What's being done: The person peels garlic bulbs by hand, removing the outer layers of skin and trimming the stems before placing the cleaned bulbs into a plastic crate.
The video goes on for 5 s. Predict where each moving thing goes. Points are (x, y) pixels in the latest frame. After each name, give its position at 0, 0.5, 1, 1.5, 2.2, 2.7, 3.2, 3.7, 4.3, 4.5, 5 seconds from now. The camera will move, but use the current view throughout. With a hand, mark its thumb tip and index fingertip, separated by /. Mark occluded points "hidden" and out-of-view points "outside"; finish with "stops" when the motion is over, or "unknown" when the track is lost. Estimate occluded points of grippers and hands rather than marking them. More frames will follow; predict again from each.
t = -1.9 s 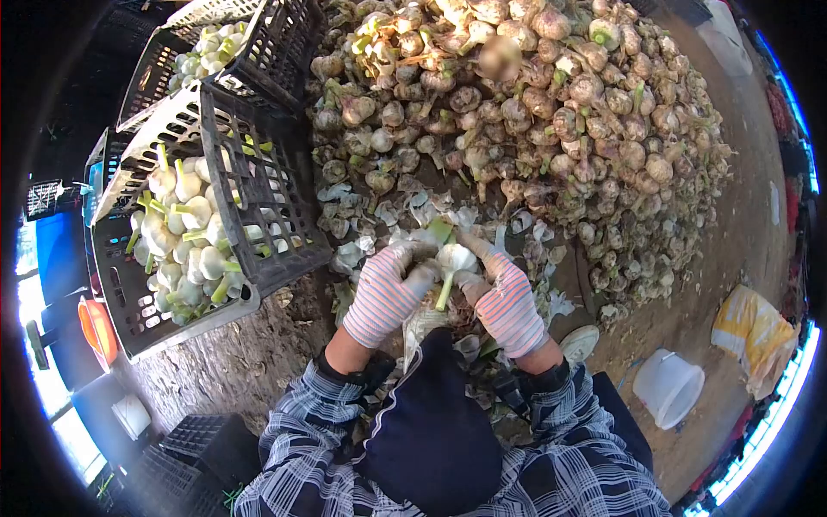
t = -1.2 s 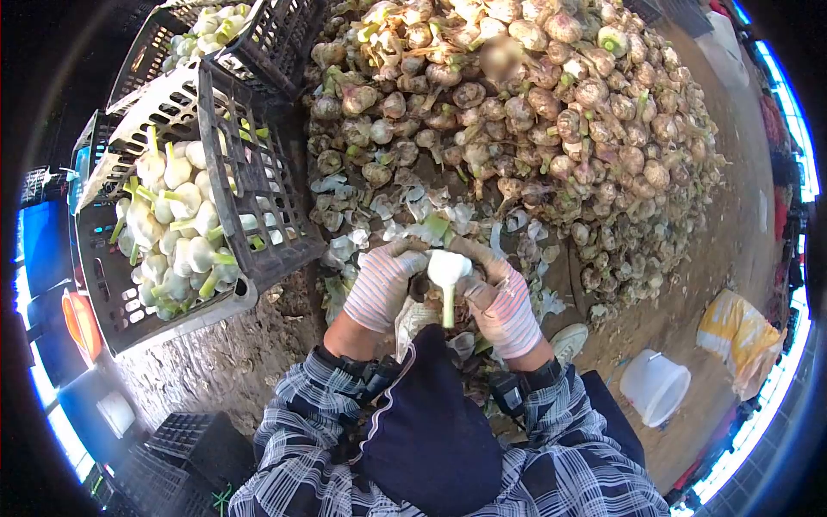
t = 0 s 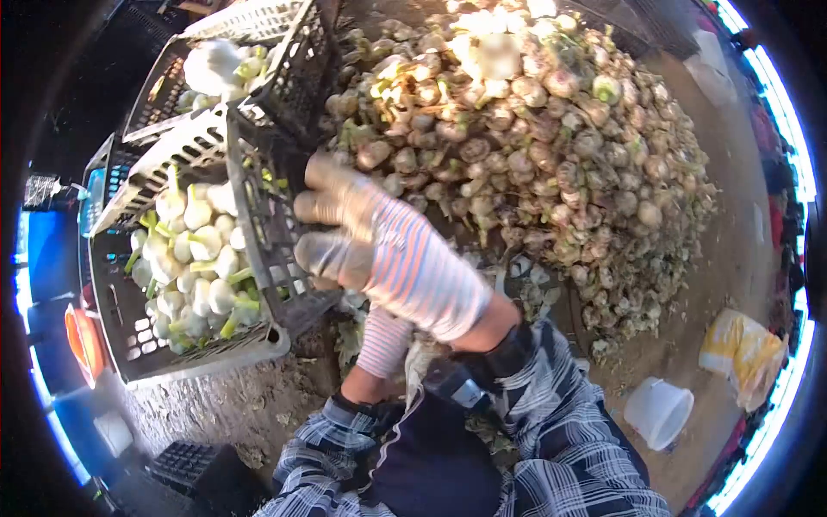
garlic bulb: hidden hidden (455, 316) (473, 328) (445, 314) (459, 331) (467, 321) (458, 325) (462, 324) (402, 315) hidden
left hand: (420, 314)/(418, 293) (431, 329)/(417, 299) (479, 341)/(445, 284) (476, 348)/(472, 292) (440, 335)/(447, 289) (474, 358)/(452, 301) (443, 339)/(443, 314) (433, 314)/(438, 312) (368, 285)/(378, 279) (396, 299)/(406, 299) (430, 307)/(434, 318)
right hand: (345, 272)/(349, 218) (481, 223)/(476, 212) (464, 315)/(460, 293) (492, 334)/(476, 323) (466, 320)/(464, 304) (473, 308)/(478, 286) (468, 337)/(473, 300) (464, 334)/(463, 306) (463, 344)/(454, 310) (422, 342)/(426, 283) (488, 231)/(477, 219)

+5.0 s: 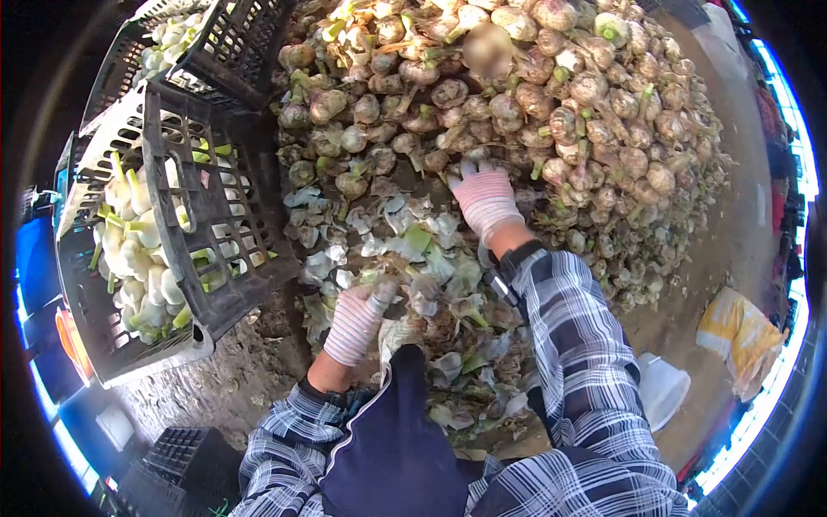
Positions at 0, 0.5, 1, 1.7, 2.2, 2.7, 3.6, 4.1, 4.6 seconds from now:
garlic bulb: (473, 160) (412, 280) (415, 291) (398, 283) (416, 305) (423, 293) (418, 310) (427, 342) (109, 182)
left hand: (392, 283)/(401, 293) (432, 309)/(406, 241) (421, 315)/(413, 259) (413, 306)/(391, 255) (429, 330)/(416, 270) (412, 319)/(403, 287) (330, 259)/(348, 252) (400, 285)/(401, 288) (385, 285)/(391, 279)
right hand: (467, 188)/(455, 174) (425, 278)/(414, 260) (419, 289)/(417, 279) (419, 296)/(422, 276) (427, 290)/(434, 258) (436, 316)/(430, 268) (424, 335)/(405, 290) (435, 363)/(405, 329) (474, 229)/(465, 207)

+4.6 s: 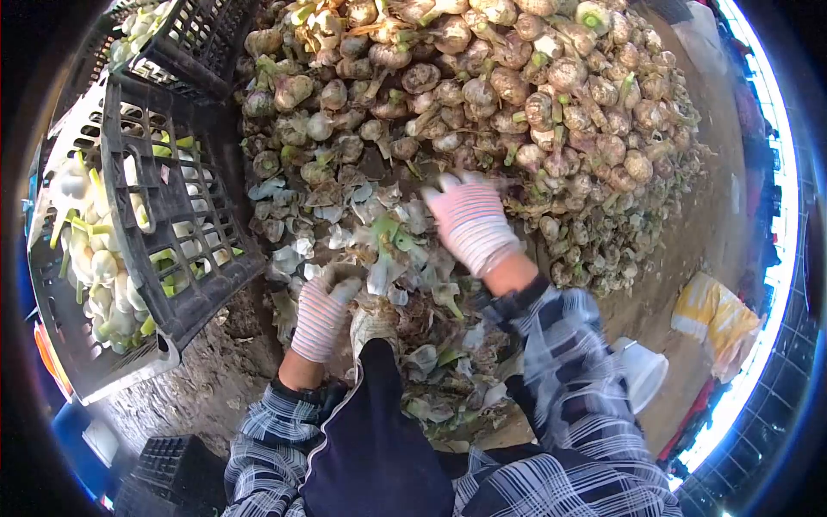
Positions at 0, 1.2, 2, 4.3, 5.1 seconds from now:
garlic bulb: hidden (376, 286) (379, 279) (51, 244) hidden
garlic bulb: hidden (446, 188) (446, 188) hidden (386, 277)
left hand: (355, 279)/(360, 272) (392, 313)/(377, 252) (382, 297)/(375, 259) (351, 287)/(352, 276) (395, 304)/(380, 245)
right hand: (446, 218)/(436, 195) (398, 279)/(395, 264) (406, 286)/(401, 267) (429, 194)/(446, 158) (393, 266)/(392, 252)

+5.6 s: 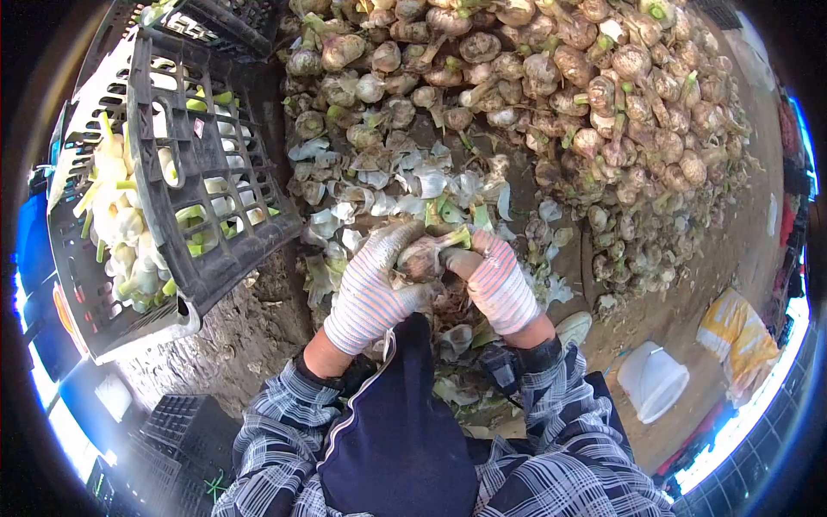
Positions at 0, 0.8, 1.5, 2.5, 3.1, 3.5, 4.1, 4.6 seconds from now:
garlic bulb: (419, 260) (426, 288) (437, 256) (443, 261) (132, 233) hidden hidden hidden
garlic bulb: (399, 112) (399, 112) (399, 112) (399, 112) (399, 112) (389, 134) (390, 240) (383, 260)
left hand: (429, 291)/(416, 227) (433, 323)/(433, 256) (422, 278)/(414, 263) (328, 221)/(342, 214) (388, 255)/(382, 232) (391, 239)/(367, 202) (408, 274)/(381, 206) (357, 245)/(393, 243)
right hand: (447, 260)/(441, 244) (455, 253)/(460, 239) (454, 282)/(446, 230) (450, 287)/(432, 273) (284, 288)/(291, 152) (390, 143)/(386, 132) (405, 236)/(404, 224) (416, 252)/(409, 237)

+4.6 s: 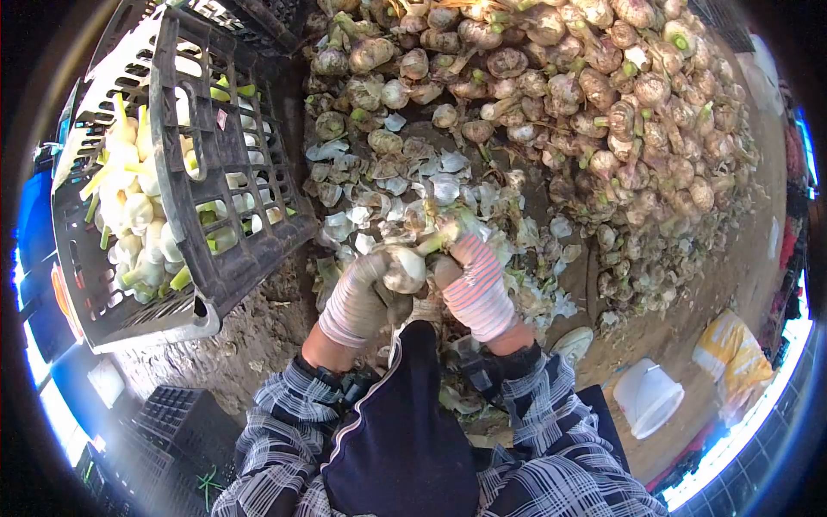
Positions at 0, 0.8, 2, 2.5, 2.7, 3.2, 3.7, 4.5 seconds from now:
garlic bulb: (403, 269) (427, 276) (436, 263) (450, 280) (426, 254) hidden hidden hidden
garlic bulb: (477, 131) (477, 131) (477, 131) (477, 131) (477, 131) (477, 124) (426, 252) (433, 262)
left hand: (381, 253)/(414, 253) (434, 316)/(427, 247) (400, 250)/(409, 252) (428, 272)/(434, 250) (391, 246)/(407, 242) (409, 253)/(408, 245) (441, 281)/(421, 218) (431, 289)/(435, 228)
right hand: (436, 263)/(430, 247) (474, 257)/(496, 209) (433, 287)/(430, 258) (471, 301)/(439, 277) (430, 296)/(408, 250) (484, 152)/(476, 144) (444, 259)/(440, 235) (444, 267)/(430, 231)

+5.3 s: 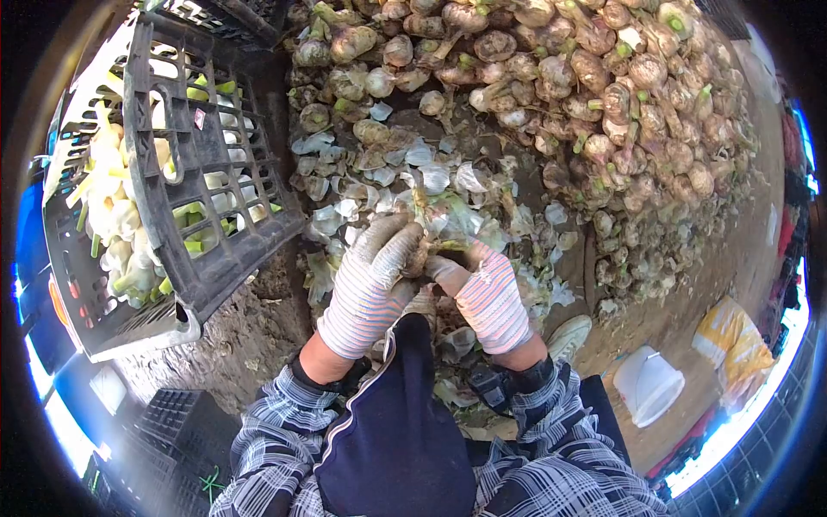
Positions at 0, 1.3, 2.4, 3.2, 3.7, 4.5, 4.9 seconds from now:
garlic bulb: (416, 256) (424, 273) (427, 276) (440, 260) (431, 273) (428, 275) (423, 262)
left hand: (409, 280)/(414, 226) (434, 298)/(428, 244) (410, 276)/(400, 271) (389, 259)/(393, 254) (403, 280)/(402, 273) (400, 267)/(399, 263) (389, 257)/(397, 251)
right hand: (434, 271)/(433, 257) (472, 241)/(467, 228) (440, 298)/(434, 247) (452, 282)/(449, 233) (443, 295)/(438, 246) (443, 290)/(437, 241) (434, 286)/(411, 253)

